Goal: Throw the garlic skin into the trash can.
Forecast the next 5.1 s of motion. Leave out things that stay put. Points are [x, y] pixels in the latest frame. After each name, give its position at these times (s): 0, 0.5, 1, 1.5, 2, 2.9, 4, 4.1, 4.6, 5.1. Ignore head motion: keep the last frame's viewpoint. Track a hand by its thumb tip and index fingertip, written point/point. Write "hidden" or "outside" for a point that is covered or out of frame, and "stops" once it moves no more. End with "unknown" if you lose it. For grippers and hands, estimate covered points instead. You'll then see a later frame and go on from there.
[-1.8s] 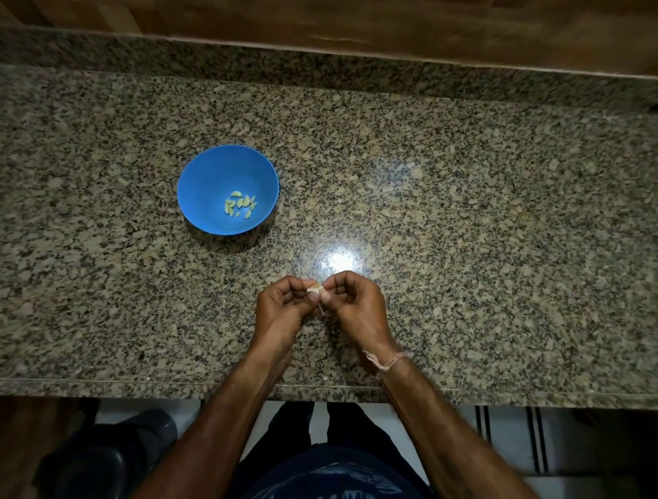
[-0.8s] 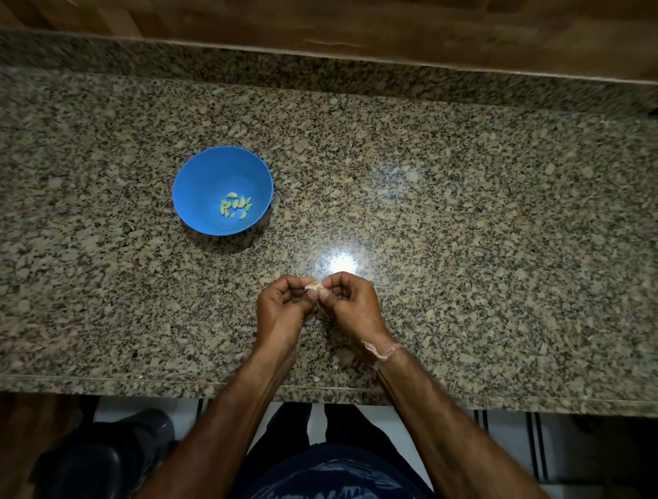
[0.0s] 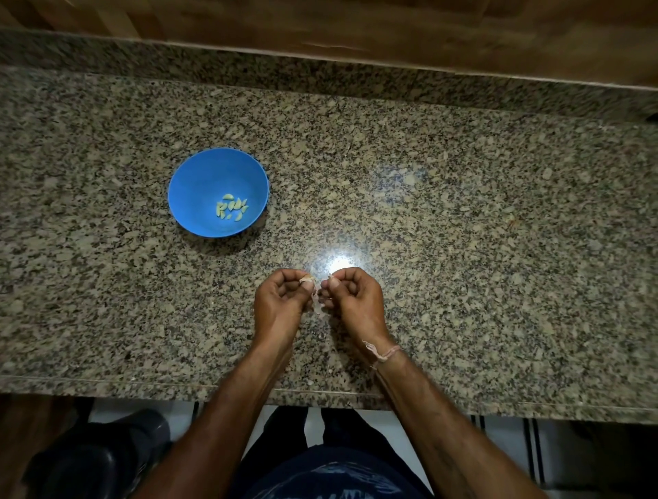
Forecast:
garlic bulb with stem: [307, 281] [303, 267] stops
garlic clove: [330, 279] [333, 319] [331, 321] [339, 320] [342, 319] [345, 312] stops
left hand: [308, 283]/[305, 274] [310, 316]/[298, 298] [317, 324]/[314, 311] [333, 320]/[336, 318] [334, 315]/[341, 326] [342, 311]/[344, 314] [338, 304]/[340, 306] [337, 304]/[339, 306] [336, 307]/[336, 309] [334, 310]/[336, 308]
right hand: [330, 285]/[330, 282] [335, 318]/[339, 325] [337, 318]/[340, 327] [345, 322]/[343, 319] [347, 322]/[345, 313] [349, 309]/[351, 312] [346, 306]/[347, 317] [344, 305]/[347, 317] [347, 303]/[350, 320] [348, 304]/[352, 321]

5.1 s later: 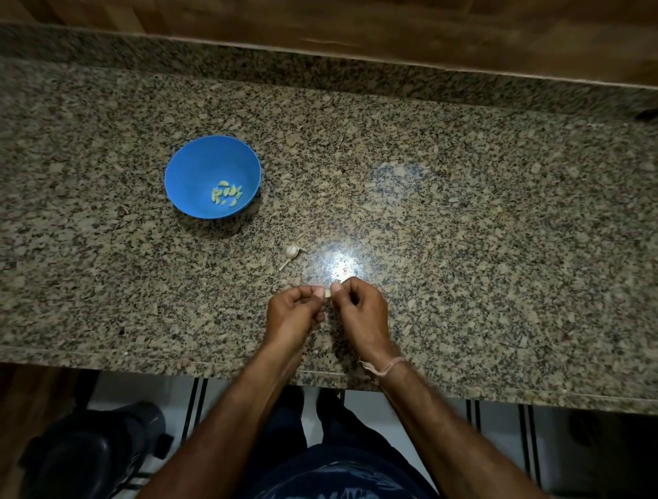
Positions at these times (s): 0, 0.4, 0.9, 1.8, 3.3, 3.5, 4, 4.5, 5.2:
garlic clove: [328, 292] [325, 295] [323, 293] [332, 286] [282, 282] stops
piece of garlic skin: hidden hidden hidden [324, 289] [274, 315] [271, 313] [258, 314] [273, 306] [276, 305]
left hand: [321, 292]/[323, 290] [316, 294]/[317, 291] [316, 290]/[317, 286] [324, 284]/[325, 280] [278, 314]/[274, 314] [277, 313]/[272, 313] [263, 312]/[260, 314] [279, 303]/[274, 303] [281, 302]/[277, 304]
right hand: [334, 285]/[338, 301] [331, 288]/[334, 301] [324, 294]/[325, 293] [337, 283]/[329, 294] [321, 303]/[321, 275] [339, 298]/[335, 276] [283, 361]/[302, 298] [334, 296]/[343, 295] [316, 288]/[334, 248]

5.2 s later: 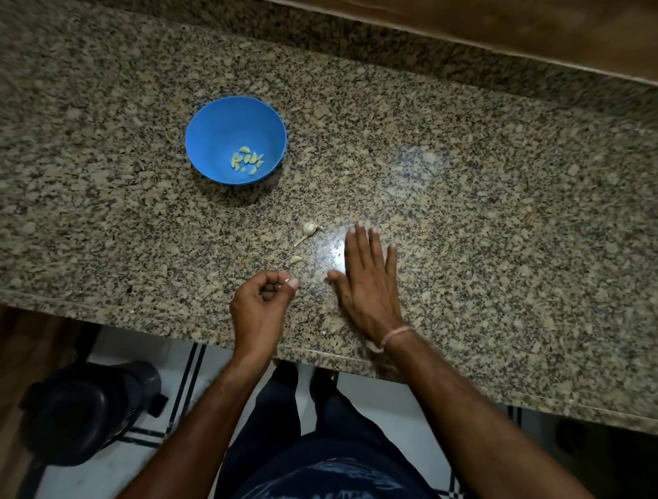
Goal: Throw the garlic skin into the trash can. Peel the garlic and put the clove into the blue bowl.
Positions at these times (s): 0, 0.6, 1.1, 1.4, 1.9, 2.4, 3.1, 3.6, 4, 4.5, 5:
piece of garlic skin: [289, 281] [289, 285] [285, 289] [280, 295] [135, 380] outside [19, 478] hidden hidden hidden hidden
garlic skin scraps: hidden hidden [320, 260] [325, 251] [171, 359] outside [40, 444] hidden hidden hidden hidden
left hand: [294, 279]/[290, 280] [293, 282]/[291, 285] [290, 286]/[286, 287] [283, 291]/[278, 293] [141, 376]/[138, 383] outside [29, 472]/[19, 483] [53, 433]/[53, 431] unknown
right hand: [331, 268]/[353, 230] [316, 285]/[336, 244] [319, 262]/[318, 262] [325, 264]/[324, 261] [177, 368]/[160, 383] outside [37, 455]/[40, 453] [65, 414]/[84, 410] [47, 423]/[61, 421] outside [7, 463]/[30, 429]

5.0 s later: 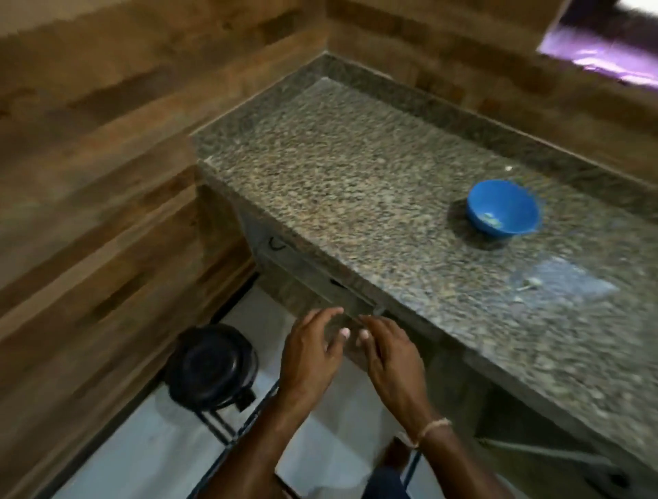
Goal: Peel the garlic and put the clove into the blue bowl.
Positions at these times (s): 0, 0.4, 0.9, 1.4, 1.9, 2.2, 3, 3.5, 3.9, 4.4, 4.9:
garlic bulb with stem: [534, 282] [534, 282] [534, 282] [534, 282] [538, 286] [563, 284] [601, 277] [597, 273] [602, 273] [598, 276] [585, 290]
garlic clove: hidden hidden [509, 305] [499, 225] [492, 223] stops
left hand: [345, 328]/[343, 308] [501, 308]/[496, 292] [523, 303]/[523, 298] [516, 219]/[519, 214] [543, 288]/[545, 279] [566, 281]/[569, 277] [608, 279]/[598, 271] [608, 276]/[599, 267] [609, 273]/[598, 270] [598, 281]/[590, 275] [587, 290]/[572, 287]
right hand: [363, 330]/[357, 321] [521, 312]/[516, 300] [546, 304]/[567, 276] [533, 302]/[561, 274] [547, 302]/[566, 280] [576, 293]/[577, 282] [611, 283]/[609, 277] [604, 283]/[599, 275] [610, 281]/[603, 275] [603, 279]/[597, 278] [592, 292]/[588, 290]

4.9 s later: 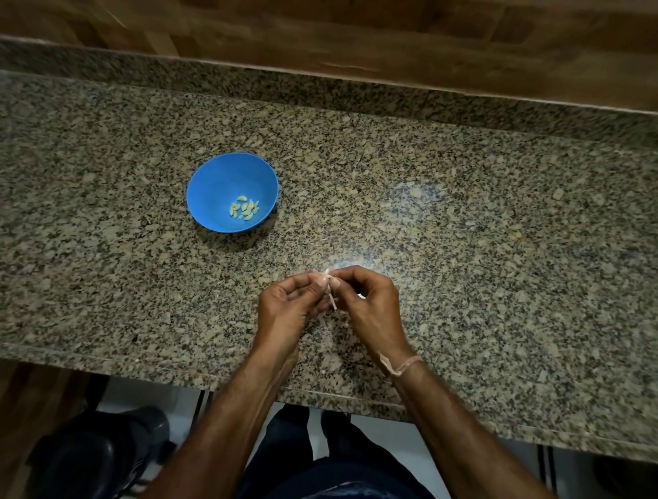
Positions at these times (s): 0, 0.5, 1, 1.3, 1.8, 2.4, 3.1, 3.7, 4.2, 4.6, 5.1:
garlic bulb with stem: [326, 280] [288, 274] stops
garlic clove: [333, 279] [331, 310] [321, 314] [311, 316] [315, 307] [313, 307] [318, 314] [319, 307] stops
left hand: [325, 280]/[321, 274] [299, 289]/[288, 262] [304, 313]/[304, 311] [308, 310]/[307, 314] [312, 304]/[314, 313] [309, 303]/[308, 317] [308, 306]/[305, 319] [314, 304]/[316, 326] [315, 299]/[312, 320] [315, 301]/[312, 317] [315, 302]/[316, 301]
right hand: [333, 279]/[331, 276] [331, 310]/[332, 310] [328, 311]/[325, 316] [314, 317]/[314, 320] [320, 297]/[325, 318] [320, 301]/[324, 319] [320, 308]/[319, 325] [325, 299]/[325, 323] [325, 295]/[327, 315] [323, 294]/[324, 310] [327, 289]/[330, 308]

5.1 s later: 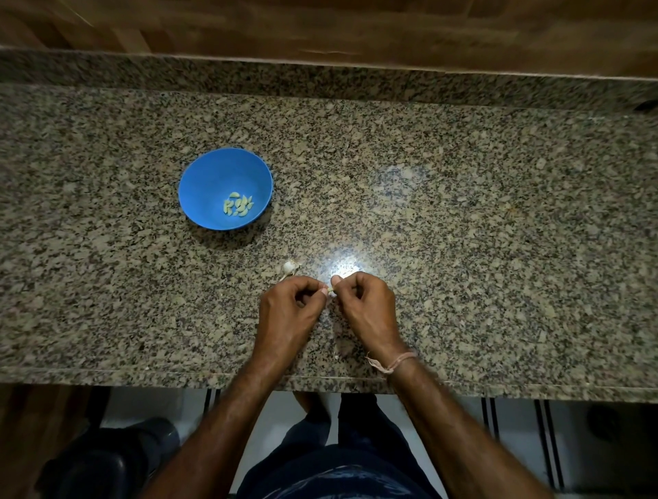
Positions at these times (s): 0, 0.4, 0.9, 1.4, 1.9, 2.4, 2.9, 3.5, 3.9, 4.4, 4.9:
garlic clove: [331, 292] [329, 291] [333, 289] [330, 292] [336, 284] [330, 287] [331, 289] [330, 285] [328, 289] [272, 295] [275, 294]
left hand: [323, 289]/[323, 288] [321, 288]/[320, 291] [328, 287]/[331, 298] [324, 290]/[329, 297] [327, 296]/[331, 304] [329, 291]/[325, 284] [310, 285]/[313, 293] [322, 284]/[324, 290] [323, 286]/[322, 286] [268, 300]/[272, 290] [331, 306]/[320, 290]
right hand: [333, 275]/[338, 294] [333, 283]/[330, 296] [336, 289]/[335, 288] [335, 291]/[334, 289] [339, 290]/[331, 281] [334, 288]/[334, 286] [337, 289]/[338, 284] [335, 289]/[333, 282] [332, 286]/[330, 288] [346, 300]/[342, 284] [371, 313]/[371, 293]

